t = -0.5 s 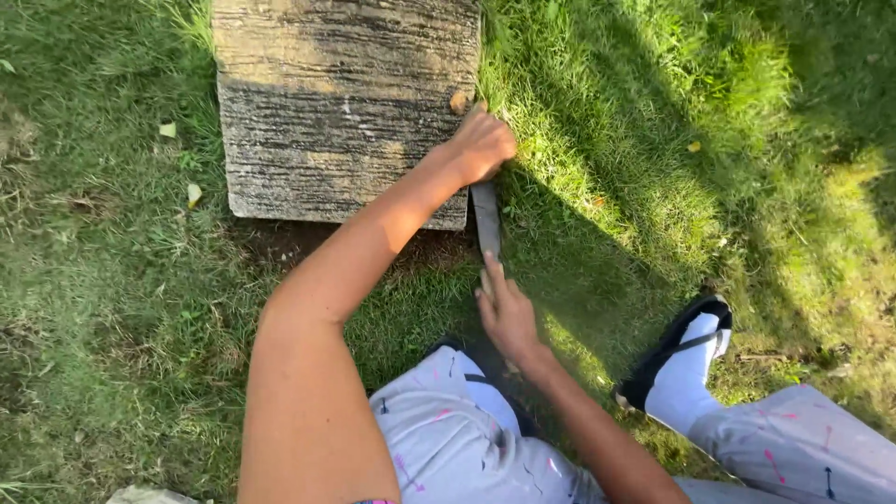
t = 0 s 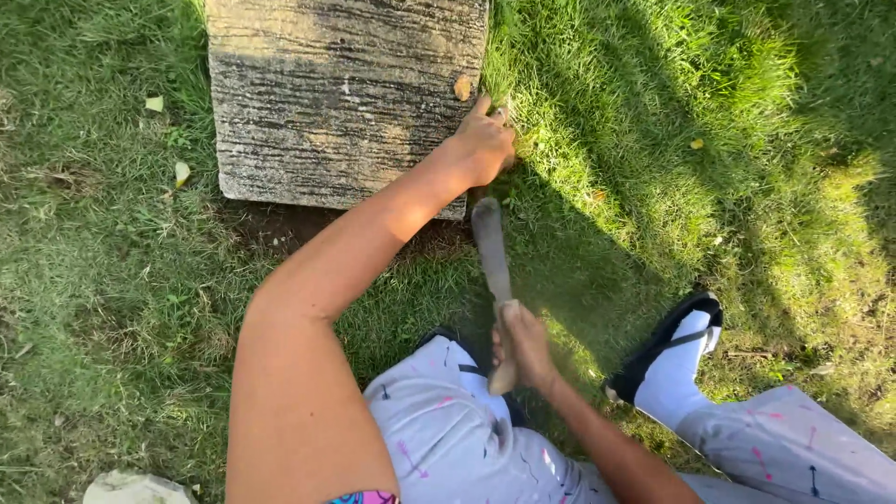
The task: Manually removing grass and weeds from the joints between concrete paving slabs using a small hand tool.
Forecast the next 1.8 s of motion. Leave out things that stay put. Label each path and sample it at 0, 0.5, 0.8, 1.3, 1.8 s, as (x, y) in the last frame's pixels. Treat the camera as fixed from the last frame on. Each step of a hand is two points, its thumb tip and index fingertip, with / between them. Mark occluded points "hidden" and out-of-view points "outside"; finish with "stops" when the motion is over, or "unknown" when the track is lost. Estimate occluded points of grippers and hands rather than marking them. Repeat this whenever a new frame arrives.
left hand: (495, 152)/(494, 165) (503, 157)/(493, 171) (498, 183)/(503, 173) (499, 154)/(491, 159) (499, 135)/(497, 146)
right hand: (512, 307)/(495, 313) (506, 282)/(487, 301) (494, 309)/(511, 282) (508, 328)/(522, 289) (490, 316)/(500, 276)

